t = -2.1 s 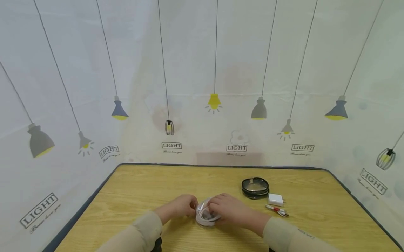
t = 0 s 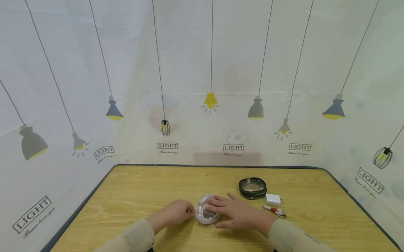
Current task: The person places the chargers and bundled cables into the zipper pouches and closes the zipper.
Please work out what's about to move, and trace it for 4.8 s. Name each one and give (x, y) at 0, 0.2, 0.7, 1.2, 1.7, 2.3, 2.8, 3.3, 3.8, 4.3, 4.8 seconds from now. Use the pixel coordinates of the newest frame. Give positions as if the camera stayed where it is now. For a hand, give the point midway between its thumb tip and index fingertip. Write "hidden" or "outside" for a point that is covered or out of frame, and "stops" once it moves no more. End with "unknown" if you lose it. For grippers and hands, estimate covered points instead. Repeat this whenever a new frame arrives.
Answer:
left hand: (194, 212) (195, 212) (195, 216) (196, 219) (197, 222) (199, 223) (193, 215) (189, 209) (186, 202) stops

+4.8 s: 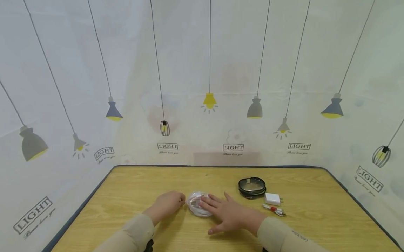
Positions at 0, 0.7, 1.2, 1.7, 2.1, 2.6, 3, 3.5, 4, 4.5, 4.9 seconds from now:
left hand: (185, 200) (186, 204) (188, 208) (191, 211) (195, 213) (195, 211) (194, 209) (187, 207) (185, 201) stops

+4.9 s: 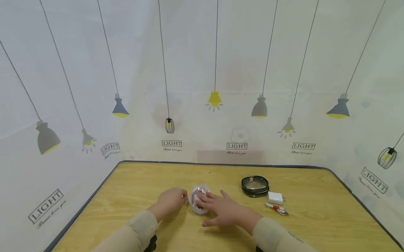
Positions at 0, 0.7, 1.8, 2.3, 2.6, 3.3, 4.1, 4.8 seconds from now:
left hand: (187, 196) (187, 200) (189, 207) (192, 210) (192, 209) (185, 207) (184, 202) (185, 196)

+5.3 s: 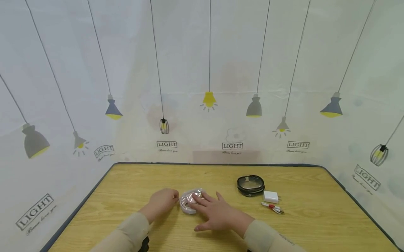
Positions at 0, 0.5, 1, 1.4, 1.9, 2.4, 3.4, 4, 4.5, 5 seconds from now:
left hand: (180, 197) (178, 199) (178, 203) (178, 205) (180, 208) (182, 211) (182, 209) (180, 203) (179, 198) (179, 197)

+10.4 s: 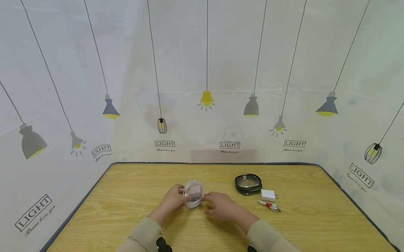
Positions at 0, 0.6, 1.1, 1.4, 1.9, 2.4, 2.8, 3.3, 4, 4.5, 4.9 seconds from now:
white transparent zipper pouch: (193, 194) (197, 197) (199, 201) (198, 201) (194, 196) (193, 190) (192, 187) stops
left hand: (190, 190) (190, 190) (193, 194) (191, 193) (187, 186) (185, 181) (184, 178) (184, 177) (184, 178) (203, 184) (217, 191)
right hand: (203, 202) (207, 188) (207, 193) (207, 194) (202, 190) (201, 184) (200, 182) (200, 180) (206, 184) (216, 189) (227, 194)

